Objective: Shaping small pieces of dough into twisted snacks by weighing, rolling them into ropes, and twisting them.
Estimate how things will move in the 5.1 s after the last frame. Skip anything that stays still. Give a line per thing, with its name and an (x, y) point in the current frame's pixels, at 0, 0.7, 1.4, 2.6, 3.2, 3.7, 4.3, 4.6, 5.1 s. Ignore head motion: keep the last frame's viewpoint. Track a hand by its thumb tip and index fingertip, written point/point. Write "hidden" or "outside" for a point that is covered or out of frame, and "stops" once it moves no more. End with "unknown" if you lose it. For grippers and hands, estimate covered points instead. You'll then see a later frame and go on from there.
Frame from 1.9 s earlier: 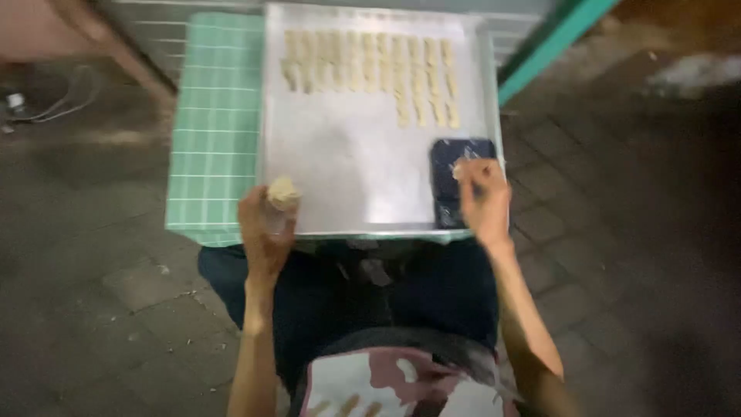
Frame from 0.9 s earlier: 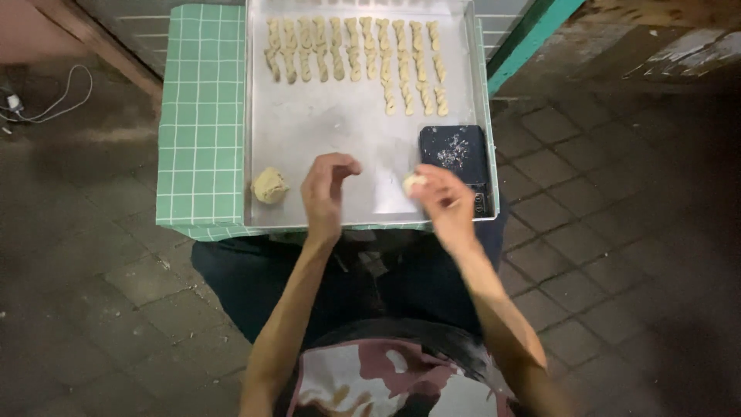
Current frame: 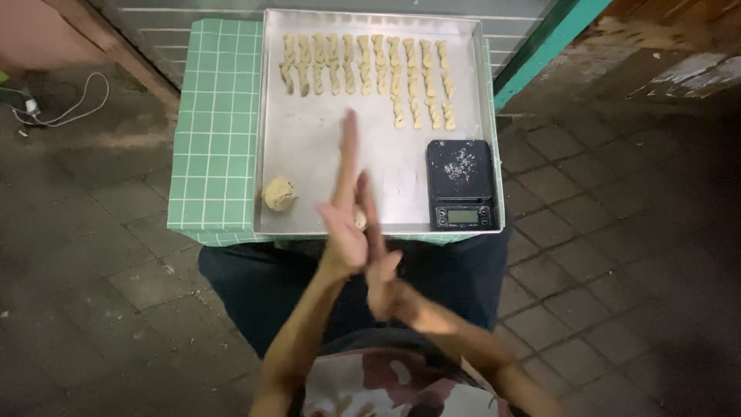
small dough piece: (360, 219) (384, 199) (357, 199) hidden (357, 197) (358, 197) (360, 198) (359, 194) (358, 200)
left hand: (315, 210)/(349, 123) (388, 208)/(384, 191) (353, 206)/(356, 195) (353, 198)/(354, 192) (354, 205)/(352, 201) (353, 206)/(353, 202) (357, 203)/(358, 197) (354, 200)/(358, 196) (358, 205)/(353, 202)
right hand: (397, 251)/(376, 180) (413, 154)/(374, 130) (366, 210)/(359, 203) (367, 200)/(365, 195) (369, 205)/(360, 199) (364, 203)/(362, 203) (372, 213)/(365, 200) (371, 203)/(367, 200) (368, 208)/(367, 208)

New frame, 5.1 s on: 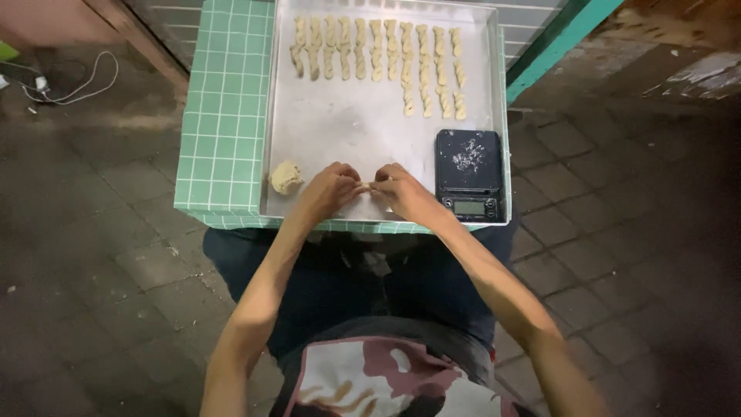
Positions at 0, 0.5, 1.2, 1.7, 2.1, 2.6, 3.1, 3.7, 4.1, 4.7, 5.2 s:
small dough piece: (364, 186) (370, 185) (369, 185) (368, 185) (373, 185) (374, 184) (375, 183) (375, 182) (379, 189) stops
left hand: (363, 192)/(359, 189) (367, 192)/(365, 188) (363, 182)/(363, 180) (364, 189)/(362, 188) (371, 191)/(370, 187) (368, 188)/(368, 185) (370, 189)/(366, 191) (375, 188)/(375, 186) (375, 193)/(374, 192) stops
right hand: (373, 195)/(372, 195) (380, 197)/(373, 188) (373, 193)/(369, 180) (377, 192)/(378, 194) (381, 198)/(378, 191) (378, 192)/(374, 189) (382, 192)/(379, 188) (383, 194)/(381, 193) stops

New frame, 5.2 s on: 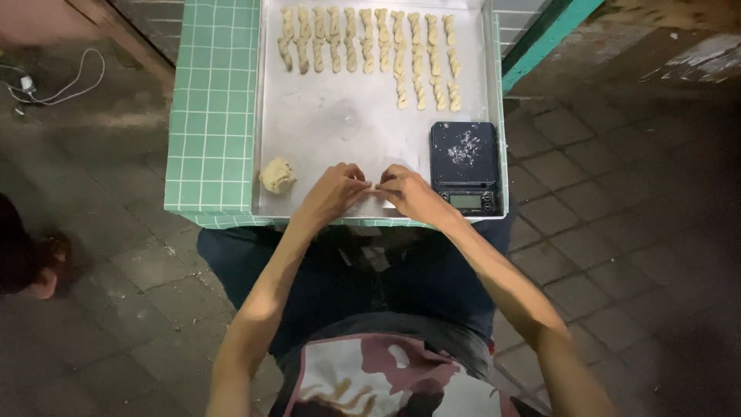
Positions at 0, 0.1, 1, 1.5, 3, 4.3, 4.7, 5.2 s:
small dough piece: (373, 189) (372, 191) (373, 176) (371, 180) hidden (352, 187) (352, 190) (356, 191)
left hand: (367, 193)/(369, 191) (368, 193)/(367, 189) (375, 182)/(374, 185) (363, 180)/(366, 181) (353, 185)/(353, 183) (350, 197)/(350, 189) (345, 195)/(345, 196) (353, 200)/(351, 197)
right hand: (381, 196)/(378, 194) (379, 199)/(377, 194) (376, 182)/(376, 181) (375, 185)/(378, 188) (364, 193)/(362, 186) (364, 197)/(357, 189) (364, 196)/(362, 198) (366, 202)/(364, 195)

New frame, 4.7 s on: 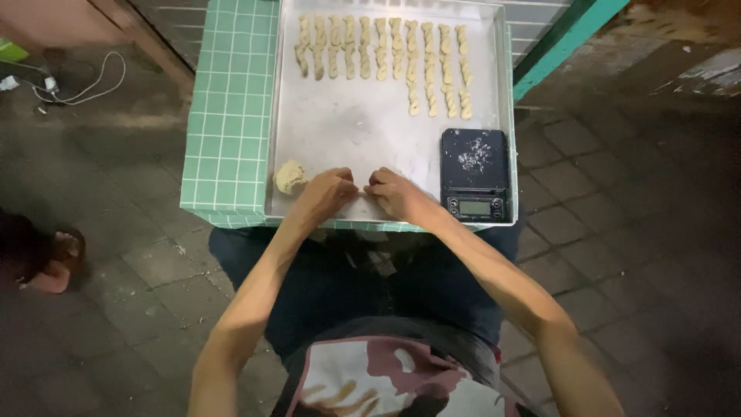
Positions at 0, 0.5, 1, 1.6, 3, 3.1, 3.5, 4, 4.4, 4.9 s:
small dough piece: (361, 191) (365, 193) (364, 180) (362, 179) (368, 187) (370, 187) (373, 179) (375, 182) stops
left hand: (355, 196)/(354, 197) (363, 201)/(360, 198) (360, 181)/(360, 181) (358, 187)/(357, 185) (356, 192)/(361, 190) (360, 191)/(363, 189) (371, 182)/(371, 177) (372, 185)/(373, 186) (370, 186)/(369, 186) (373, 185)/(374, 181)
right hand: (373, 198)/(371, 199) (376, 203)/(373, 196) (372, 187)/(370, 183) (375, 186)/(368, 186) (379, 193)/(377, 192) (378, 190)/(377, 188) (380, 188)/(377, 185) (377, 189)/(383, 189) (387, 187)/(382, 188) (389, 188)/(387, 183)

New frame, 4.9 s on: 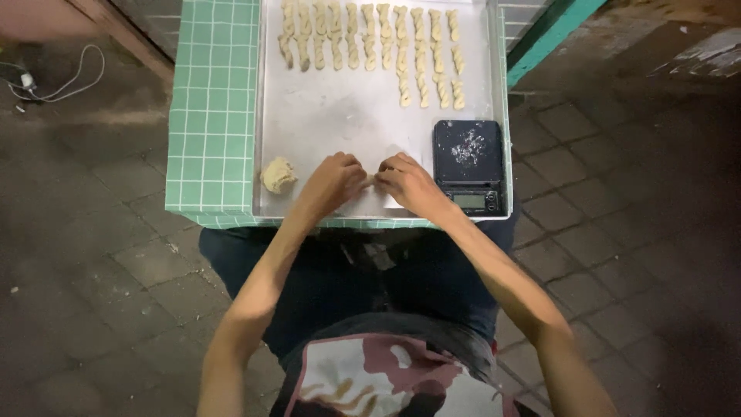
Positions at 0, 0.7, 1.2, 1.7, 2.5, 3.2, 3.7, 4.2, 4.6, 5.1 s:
small dough piece: (370, 180) (373, 177) (378, 183) (379, 182) (385, 184) (386, 184) (388, 186) (387, 185) (379, 183) (379, 168)
left hand: (364, 182)/(365, 178) (368, 178)/(367, 180) (375, 183)/(373, 179) (374, 186)/(370, 187) (379, 189)/(379, 186) (383, 187)/(380, 189) (382, 192)/(379, 188) (380, 193)/(379, 191) (369, 181)/(368, 181) (377, 173)/(378, 169)
right hand: (380, 186)/(378, 181) (382, 182)/(379, 183) (382, 187)/(379, 181) (386, 184)/(386, 190) (393, 185)/(387, 186) (392, 185)/(395, 192) (392, 194)/(392, 188) (393, 191)/(399, 197) (396, 190)/(389, 187) (386, 174)/(384, 171)

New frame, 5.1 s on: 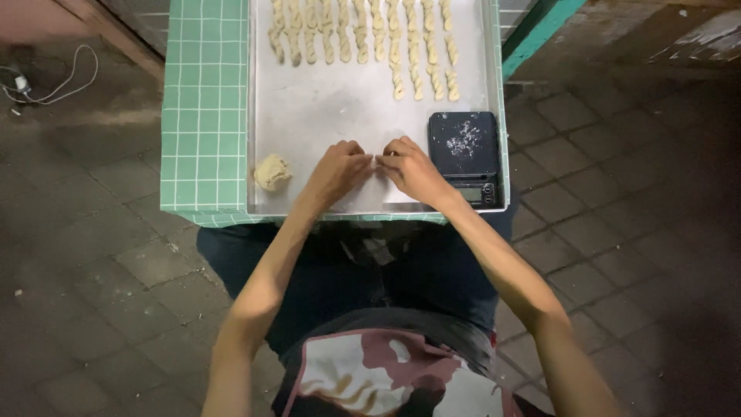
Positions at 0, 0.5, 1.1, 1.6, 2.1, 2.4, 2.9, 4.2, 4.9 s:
small dough piece: (374, 162) (371, 169) (359, 170) (355, 164) (354, 166) (351, 170) (351, 171) (361, 172) (367, 173)
left hand: (372, 167)/(373, 163) (363, 174)/(363, 172) (355, 176)/(354, 176) (350, 168)/(352, 167) (353, 172)/(354, 168) (348, 174)/(348, 171) (343, 177)/(345, 177) (359, 176)/(359, 173) (361, 178)/(361, 176)
right hand: (381, 168)/(378, 165) (380, 173)/(377, 168) (365, 176)/(363, 174) (362, 174)/(357, 167) (363, 177)/(358, 167) (361, 176)/(358, 172) (364, 177)/(357, 174) (370, 182)/(366, 175) (375, 178)/(374, 174)

